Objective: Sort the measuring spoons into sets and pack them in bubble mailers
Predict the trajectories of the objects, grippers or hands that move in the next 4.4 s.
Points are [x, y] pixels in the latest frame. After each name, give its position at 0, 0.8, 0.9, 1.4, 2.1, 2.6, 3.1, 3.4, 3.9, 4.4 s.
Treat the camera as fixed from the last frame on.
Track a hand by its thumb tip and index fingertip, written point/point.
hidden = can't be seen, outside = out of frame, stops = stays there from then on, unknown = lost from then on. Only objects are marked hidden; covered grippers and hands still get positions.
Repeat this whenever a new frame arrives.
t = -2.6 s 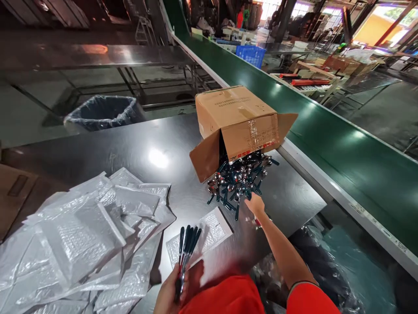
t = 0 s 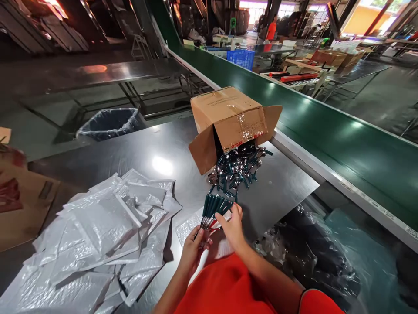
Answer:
bunch of dark-handled measuring spoons: [211, 215] [212, 223] [205, 225] [200, 229] [200, 232] [203, 234] [205, 237] [207, 236] [212, 238] [226, 227]
left hand: [206, 228]/[205, 227] [206, 226]/[212, 240] [204, 227]/[207, 242] [193, 227]/[204, 237] [193, 230]/[203, 241] [194, 231]/[204, 243] [198, 231]/[205, 245] [198, 232]/[204, 247] [203, 237]/[209, 247] [217, 227]/[218, 229]
right hand: [218, 214]/[227, 205] [203, 228]/[207, 206] [200, 235]/[205, 206] [215, 227]/[217, 227] [218, 226]/[212, 224] [214, 224]/[210, 216] [208, 235]/[212, 229] [209, 231]/[206, 219] [210, 227]/[214, 228] [229, 215]/[229, 220]

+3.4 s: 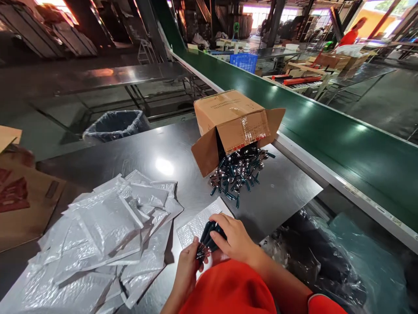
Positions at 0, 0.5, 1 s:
bunch of dark-handled measuring spoons: [208, 239] [213, 241] [227, 230]
left hand: [200, 235]/[205, 250] [204, 239]/[210, 250] [219, 230]/[219, 231]
right hand: [210, 233]/[207, 222] [211, 230]/[215, 231] [230, 218]/[231, 223]

